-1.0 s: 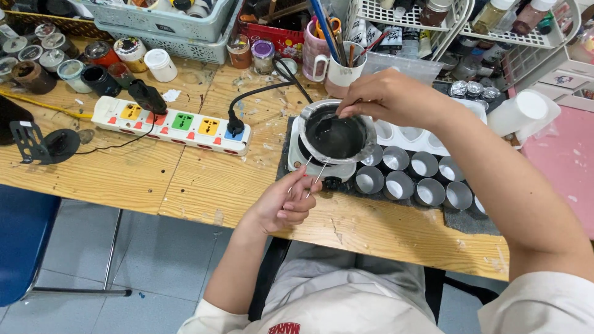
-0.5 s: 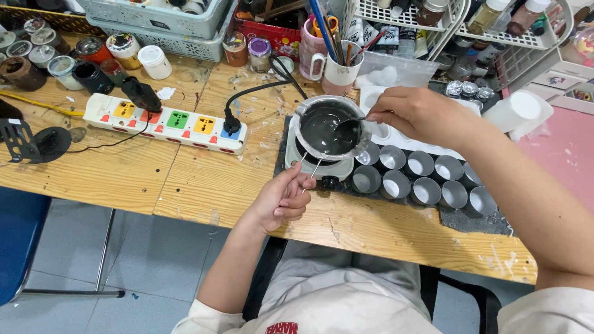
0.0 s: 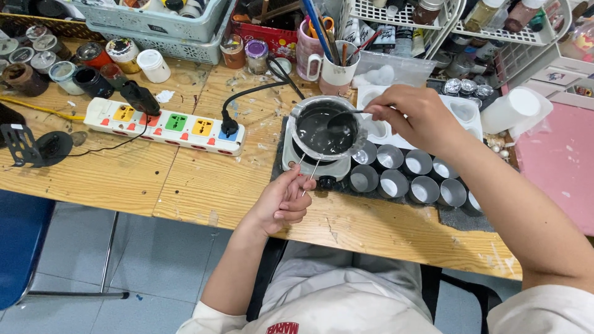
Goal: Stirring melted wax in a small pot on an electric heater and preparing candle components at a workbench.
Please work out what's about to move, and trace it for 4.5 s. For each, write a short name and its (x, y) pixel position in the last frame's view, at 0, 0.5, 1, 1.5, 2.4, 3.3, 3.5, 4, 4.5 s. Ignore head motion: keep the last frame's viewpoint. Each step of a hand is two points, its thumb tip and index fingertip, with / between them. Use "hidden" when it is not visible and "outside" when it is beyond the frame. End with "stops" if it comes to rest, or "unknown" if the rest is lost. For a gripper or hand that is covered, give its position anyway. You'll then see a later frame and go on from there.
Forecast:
metal spoon: (356, 112) (359, 127) (374, 131) (390, 124) (386, 92) (383, 92) (385, 97) (393, 102) (386, 105)
left hand: (298, 164)/(306, 189) (297, 165)/(306, 190) (303, 169)/(317, 193) (307, 169)/(323, 192) (306, 168)/(319, 191) (298, 165)/(309, 188) stops
right hand: (376, 107)/(373, 105) (367, 130)/(374, 128) (399, 147)/(395, 142) (411, 145)/(409, 146) (431, 100)/(416, 101) (428, 95)/(412, 99) (435, 98)/(417, 103) (445, 107)/(425, 110) (436, 105)/(419, 109)

